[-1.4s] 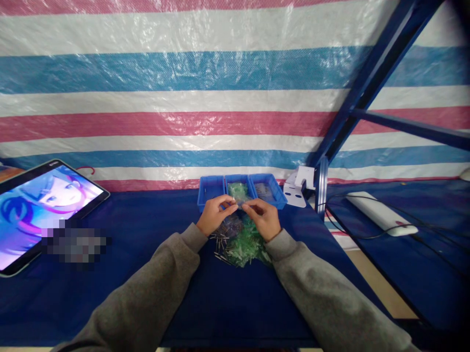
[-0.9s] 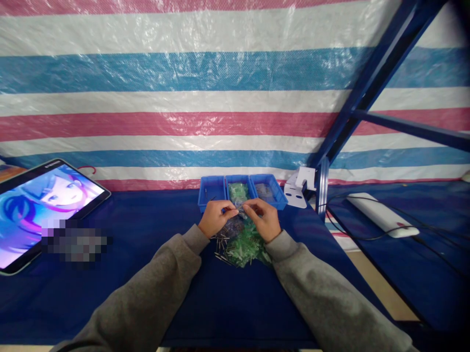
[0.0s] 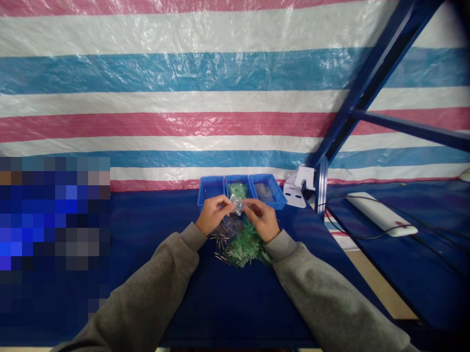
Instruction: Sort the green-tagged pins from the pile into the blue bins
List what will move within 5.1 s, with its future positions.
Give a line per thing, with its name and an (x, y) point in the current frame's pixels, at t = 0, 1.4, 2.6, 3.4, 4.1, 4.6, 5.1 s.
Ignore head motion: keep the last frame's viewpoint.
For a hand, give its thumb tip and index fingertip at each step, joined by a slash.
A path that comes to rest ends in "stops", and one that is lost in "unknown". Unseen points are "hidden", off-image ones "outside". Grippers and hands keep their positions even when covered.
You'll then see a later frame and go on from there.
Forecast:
left hand: (236, 205)/(233, 211) (235, 202)/(231, 197) (240, 207)/(239, 207) (240, 210)/(239, 209) (239, 207)/(237, 206) (236, 203)/(237, 205) (234, 200)/(231, 200)

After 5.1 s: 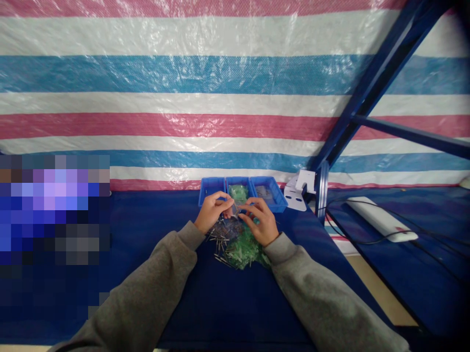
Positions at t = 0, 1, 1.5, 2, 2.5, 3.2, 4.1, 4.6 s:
small clear bag of pins: (236, 210) (261, 199) hidden hidden hidden hidden hidden hidden
thin metal pin: hidden hidden hidden (238, 204) (238, 208) (237, 213) (236, 214) (240, 210)
left hand: (235, 201)/(232, 202) (226, 227)/(228, 220) (226, 224)/(223, 225) (232, 201)/(235, 200) (235, 211)/(234, 214) (232, 215)/(231, 221) (231, 214)/(234, 218) (236, 215)/(239, 212)
right hand: (243, 215)/(238, 208) (262, 199)/(262, 195) (257, 203)/(252, 203) (244, 211)/(240, 208) (245, 212)/(242, 213) (243, 214)/(241, 217) (243, 215)/(238, 219) (245, 212)/(243, 217)

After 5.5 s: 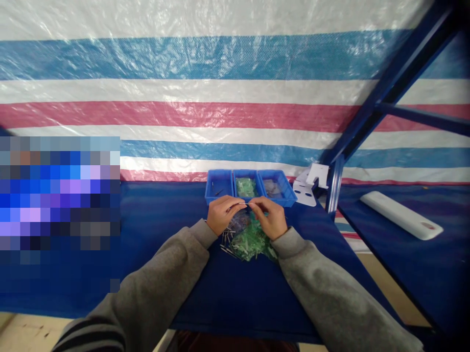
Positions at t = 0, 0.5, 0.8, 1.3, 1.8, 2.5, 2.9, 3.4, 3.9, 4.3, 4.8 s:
left hand: (244, 206)/(245, 205) (240, 203)/(243, 201) (241, 205)/(246, 199) (243, 203)/(243, 195) (244, 203)/(243, 198) (242, 201)/(243, 200) (244, 203)/(243, 198) (240, 199)/(235, 213) (226, 190)/(228, 187) (228, 191)/(231, 190) (234, 199)/(237, 198)
right hand: (250, 206)/(248, 207) (255, 203)/(249, 200) (256, 203)/(250, 201) (247, 211)/(244, 208) (251, 206)/(249, 208) (257, 202)/(251, 199) (250, 206)/(248, 209) (251, 205)/(248, 206) (253, 204)/(248, 199) (240, 216)/(237, 210) (240, 210)/(238, 211)

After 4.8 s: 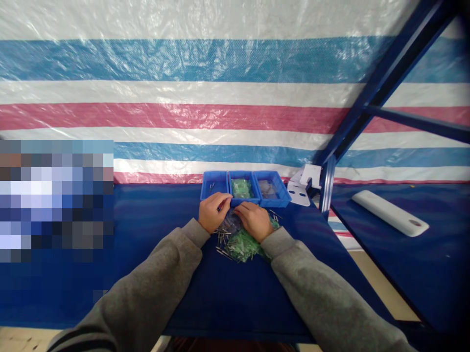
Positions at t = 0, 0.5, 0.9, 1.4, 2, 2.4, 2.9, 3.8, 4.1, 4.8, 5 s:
left hand: (230, 201)/(234, 199) (238, 204)/(238, 204) (237, 203)/(237, 205) (238, 204)/(237, 207) (239, 203)/(239, 199) (239, 204)/(237, 203) (242, 207)/(242, 204) (240, 206)/(240, 206) (243, 206)/(240, 214) (241, 206)/(242, 205) (238, 206)/(239, 208)
right hand: (236, 211)/(235, 213) (248, 203)/(245, 205) (247, 204)/(244, 208) (250, 205)/(244, 196) (249, 205)/(244, 203) (249, 205)/(245, 197) (248, 205)/(246, 205) (247, 206)/(245, 202) (247, 207)/(247, 204) (249, 205)/(247, 206) (247, 207)/(244, 209)

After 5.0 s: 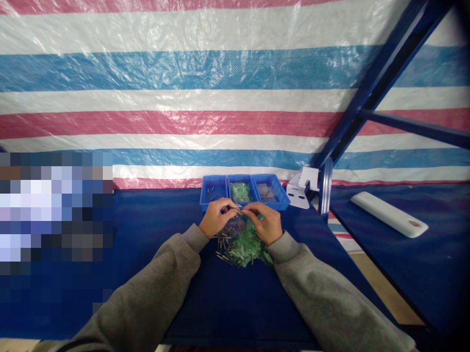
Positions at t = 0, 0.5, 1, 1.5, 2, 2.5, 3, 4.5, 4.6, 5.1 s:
pile of green bags and pins: (242, 242) (242, 242) (242, 242) (242, 242) (242, 242) (242, 242) (242, 242) (241, 233) (241, 231) (243, 235)
left hand: (237, 210)/(238, 212) (241, 210)/(240, 212) (237, 203)/(236, 204) (241, 208)/(240, 208) (238, 205)/(237, 202) (241, 207)/(240, 210) (235, 201)/(231, 197) (242, 254)/(234, 217) (241, 249)/(233, 216) (243, 269)/(237, 221)
right hand: (246, 211)/(243, 213) (248, 210)/(245, 211) (249, 211)/(241, 205) (247, 208)/(245, 210) (249, 209)/(243, 206) (248, 208)/(246, 208) (248, 210)/(245, 210) (248, 251)/(250, 217) (246, 250)/(248, 217) (254, 253)/(258, 216)

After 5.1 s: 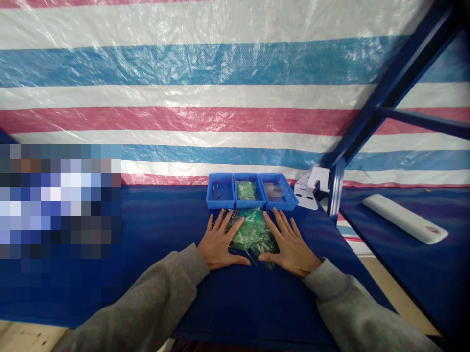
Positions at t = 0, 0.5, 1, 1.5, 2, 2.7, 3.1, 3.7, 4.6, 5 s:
left hand: (248, 267)/(243, 219) (252, 259)/(242, 216) (249, 255)/(244, 218) (249, 252)/(245, 217) (244, 240)/(246, 217) (238, 230)/(240, 214) (242, 237)/(243, 218) (238, 229)/(239, 213) (239, 201)/(243, 200) (243, 207)/(241, 201)
right hand: (260, 252)/(264, 214) (257, 254)/(258, 219) (253, 245)/(255, 216) (258, 238)/(256, 216) (258, 234)/(256, 214) (252, 258)/(248, 225) (250, 249)/(248, 219) (252, 253)/(250, 219) (252, 212)/(250, 214) (253, 199)/(249, 199)

